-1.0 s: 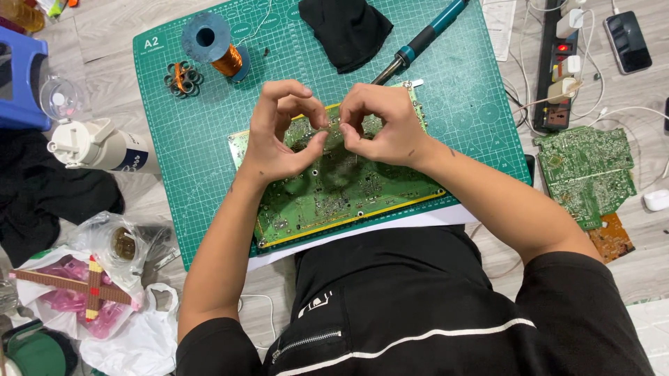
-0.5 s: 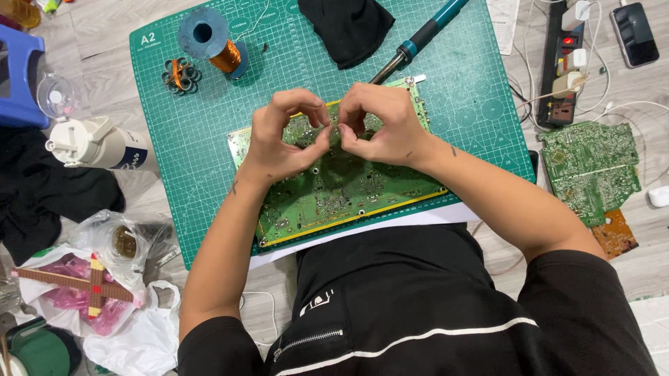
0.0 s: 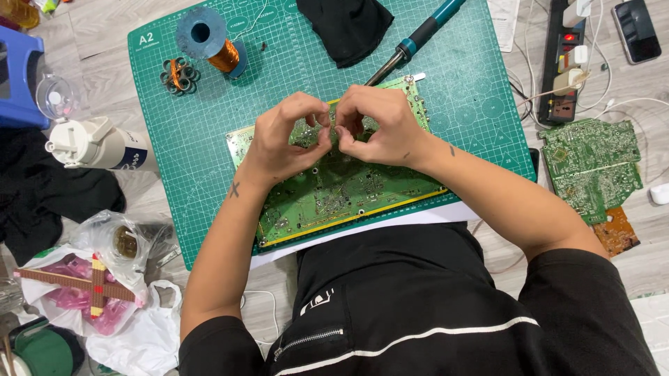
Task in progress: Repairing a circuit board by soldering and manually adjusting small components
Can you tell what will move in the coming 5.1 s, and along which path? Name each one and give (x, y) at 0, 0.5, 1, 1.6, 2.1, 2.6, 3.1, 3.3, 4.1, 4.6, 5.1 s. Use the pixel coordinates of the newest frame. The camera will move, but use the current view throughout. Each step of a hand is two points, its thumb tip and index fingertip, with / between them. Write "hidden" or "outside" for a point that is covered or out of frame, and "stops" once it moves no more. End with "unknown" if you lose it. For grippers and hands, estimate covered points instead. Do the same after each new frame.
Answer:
left hand: (329, 123)/(328, 103) (328, 119)/(325, 100) (327, 119)/(328, 96) (331, 122)/(333, 101) (331, 122)/(331, 103) (327, 121)/(333, 106) (332, 123)/(338, 113) (333, 124)/(338, 117) (337, 130)/(338, 126) (336, 131)/(339, 125) (337, 126)/(344, 122)

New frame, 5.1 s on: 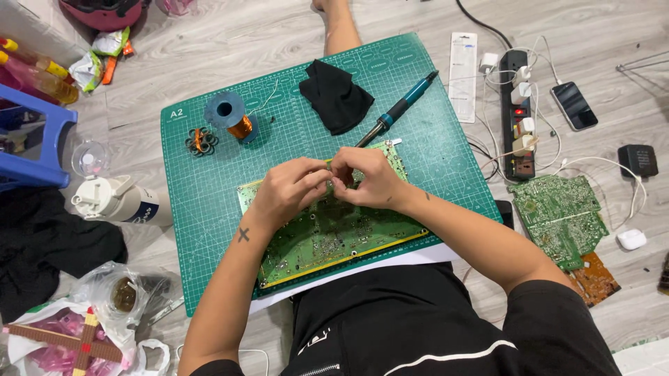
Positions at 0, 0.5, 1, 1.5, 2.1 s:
left hand: (325, 177)/(330, 173) (326, 175)/(332, 173) (324, 174)/(327, 166) (323, 179)/(328, 165) (318, 186)/(316, 150)

